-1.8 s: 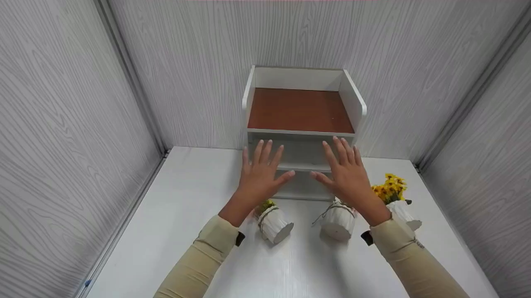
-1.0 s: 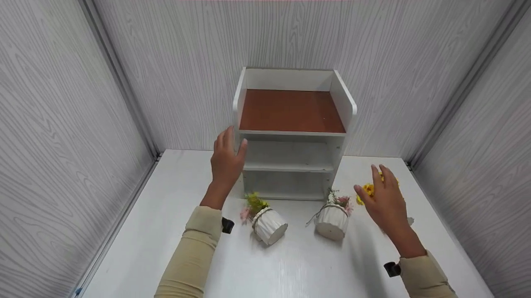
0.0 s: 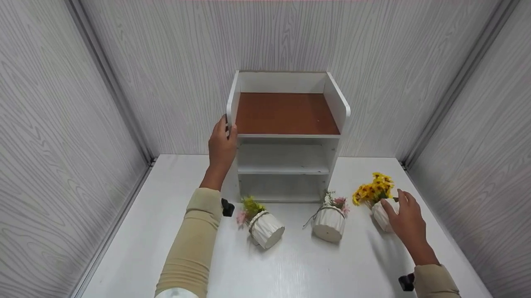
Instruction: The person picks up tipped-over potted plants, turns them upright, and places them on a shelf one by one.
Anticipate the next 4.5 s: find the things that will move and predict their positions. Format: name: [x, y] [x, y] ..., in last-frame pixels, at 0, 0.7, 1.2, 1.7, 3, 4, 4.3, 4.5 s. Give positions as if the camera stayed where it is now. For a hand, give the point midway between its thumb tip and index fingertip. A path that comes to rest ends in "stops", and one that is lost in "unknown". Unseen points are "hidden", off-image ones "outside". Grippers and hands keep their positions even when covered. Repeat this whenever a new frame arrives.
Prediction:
white pot with yellow sunflowers: [381, 204] [381, 204] [382, 204] [385, 204] [399, 209] [406, 222] [401, 222] [396, 220]
right hand: [387, 190] [387, 199] [387, 205] [390, 206] [400, 219] [398, 233] [393, 231] [390, 229]

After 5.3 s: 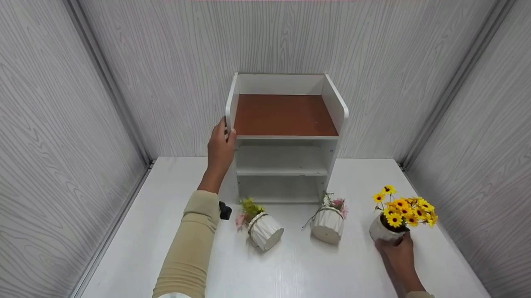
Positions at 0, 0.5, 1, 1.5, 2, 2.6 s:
white pot with yellow sunflowers: [392, 223] [393, 222] [393, 223] [393, 223] [392, 222] [383, 207]
right hand: [385, 227] [389, 216] [388, 216] [390, 218] [388, 218] [380, 204]

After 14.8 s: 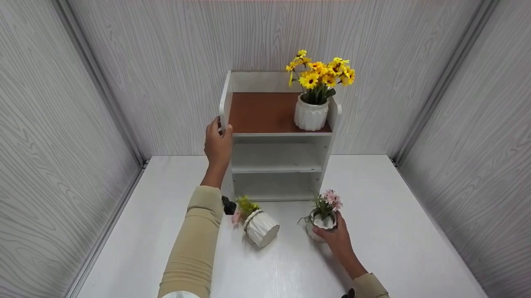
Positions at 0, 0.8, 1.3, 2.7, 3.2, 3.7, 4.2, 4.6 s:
white pot with pink and white flowers: [324, 220] [323, 221] [320, 217] [290, 131] [280, 116] [275, 110] [274, 105] [274, 102]
right hand: [321, 213] [316, 215] [317, 210] [289, 127] [276, 111] [271, 104] [271, 98] [271, 94]

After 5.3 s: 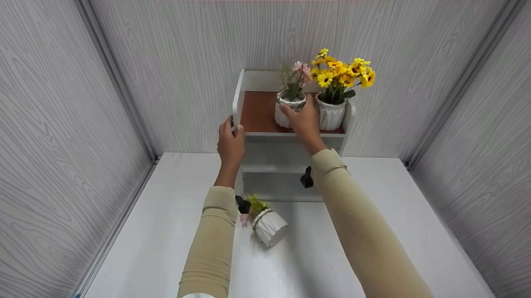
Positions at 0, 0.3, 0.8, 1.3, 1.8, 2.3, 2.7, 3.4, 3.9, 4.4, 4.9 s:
white pot with yellow-green and pink flowers: [265, 221] [265, 221] [265, 221] [265, 221] [265, 221] [265, 221] [265, 221] [264, 221] [267, 222] [274, 225] [280, 231]
right hand: [289, 93] [288, 94] [293, 105] [294, 115] [287, 143] [276, 188] [268, 208] [268, 219] [272, 221] [277, 229] [284, 236]

